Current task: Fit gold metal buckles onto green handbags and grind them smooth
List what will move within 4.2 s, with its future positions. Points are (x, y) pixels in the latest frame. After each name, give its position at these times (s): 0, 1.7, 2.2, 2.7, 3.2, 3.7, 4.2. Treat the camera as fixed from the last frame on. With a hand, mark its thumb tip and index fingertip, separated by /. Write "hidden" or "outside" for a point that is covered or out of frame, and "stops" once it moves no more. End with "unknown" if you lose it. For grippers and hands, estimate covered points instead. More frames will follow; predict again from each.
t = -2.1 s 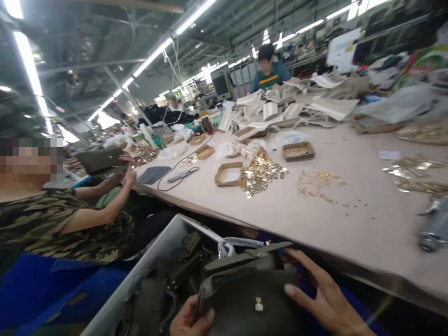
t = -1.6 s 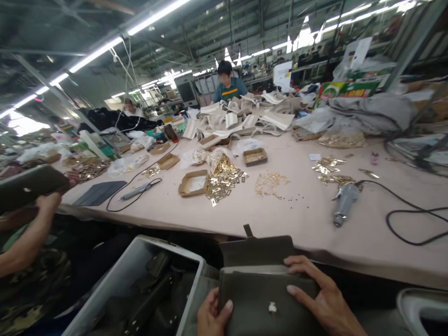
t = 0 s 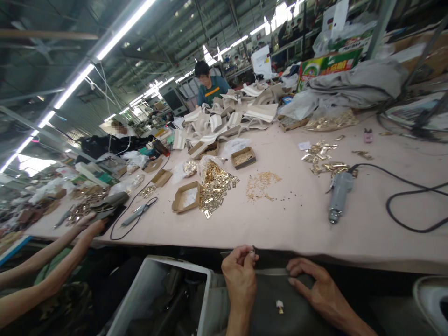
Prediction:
olive green handbag: (273, 301) hidden hidden (261, 284) (269, 296) (269, 311) (269, 314)
gold rectangular buckle frame: (207, 214) (207, 214) (208, 215) (223, 221) (242, 228) (247, 233) (277, 278)
right hand: (291, 278)/(294, 280) (227, 226)/(227, 224) (205, 222)/(201, 216) (221, 226)/(221, 231) (239, 236)/(232, 227) (239, 234)/(241, 235) (264, 273)/(265, 275)

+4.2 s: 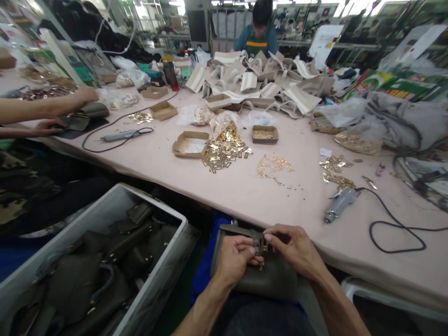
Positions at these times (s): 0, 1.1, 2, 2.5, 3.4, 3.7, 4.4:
olive green handbag: (258, 266) (262, 255) hidden hidden (256, 263) (255, 264) (256, 267)
gold rectangular buckle frame: (265, 244) (232, 179) stops
gold buckle plate: hidden hidden hidden (384, 193) (261, 254) stops
right hand: (267, 236)/(263, 238) (263, 196)/(264, 188) unknown

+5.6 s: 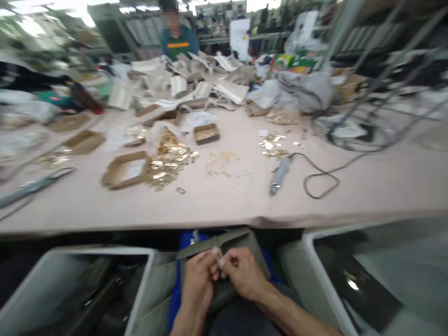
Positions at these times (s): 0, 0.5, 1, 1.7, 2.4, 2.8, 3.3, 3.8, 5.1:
olive green handbag: (221, 266) (222, 263) (219, 268) (222, 277) (215, 272) (210, 259) (208, 260) (213, 266) (217, 279)
gold rectangular buckle frame: (181, 190) (181, 190) (181, 190) (181, 190) (181, 190) (177, 193) (172, 203) (173, 205) (206, 238)
gold buckle plate: (219, 259) (222, 251) (215, 251) (209, 240) (204, 243) stops
left hand: (222, 250)/(219, 258) (225, 246)/(220, 249) (217, 243)/(214, 256) (211, 243)/(215, 237) (207, 247)/(208, 241) (207, 248)/(206, 244) (208, 247)/(204, 245) (205, 249)/(207, 242) (204, 244)/(209, 233)
right hand: (220, 261)/(222, 274) (225, 257)/(230, 251) (223, 255)/(213, 261) (208, 235)/(208, 238) (198, 230)/(201, 237) (179, 192)/(179, 188) (175, 203)/(172, 203) (176, 206)/(171, 205) (202, 235)/(204, 233)

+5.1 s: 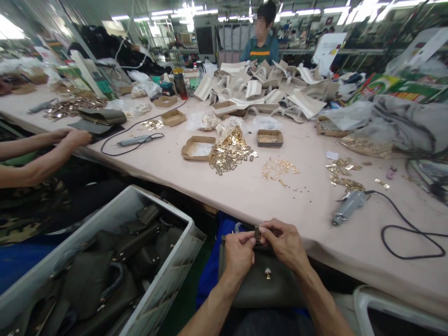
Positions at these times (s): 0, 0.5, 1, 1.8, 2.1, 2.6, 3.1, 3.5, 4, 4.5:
left hand: (256, 238)/(261, 230) (256, 238)/(261, 232) (258, 241)/(263, 235) (261, 241)/(265, 240) (260, 239)/(264, 242) (261, 242)/(264, 236) (261, 242)/(264, 236) (259, 238)/(261, 233) (260, 238)/(261, 233) (264, 238)/(266, 236)
right hand: (260, 228)/(258, 227) (258, 230)/(258, 230) (262, 234)/(257, 228) (266, 237)/(260, 238) (264, 239)/(257, 239) (267, 237)/(260, 236) (266, 237)/(257, 232) (262, 232)/(256, 231) (261, 232)/(257, 232) (263, 230)/(258, 229)

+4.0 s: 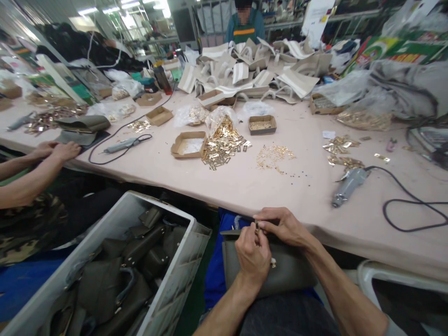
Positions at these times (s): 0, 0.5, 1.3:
left hand: (259, 231)/(260, 225) (263, 230)/(265, 227) (262, 231)/(267, 235)

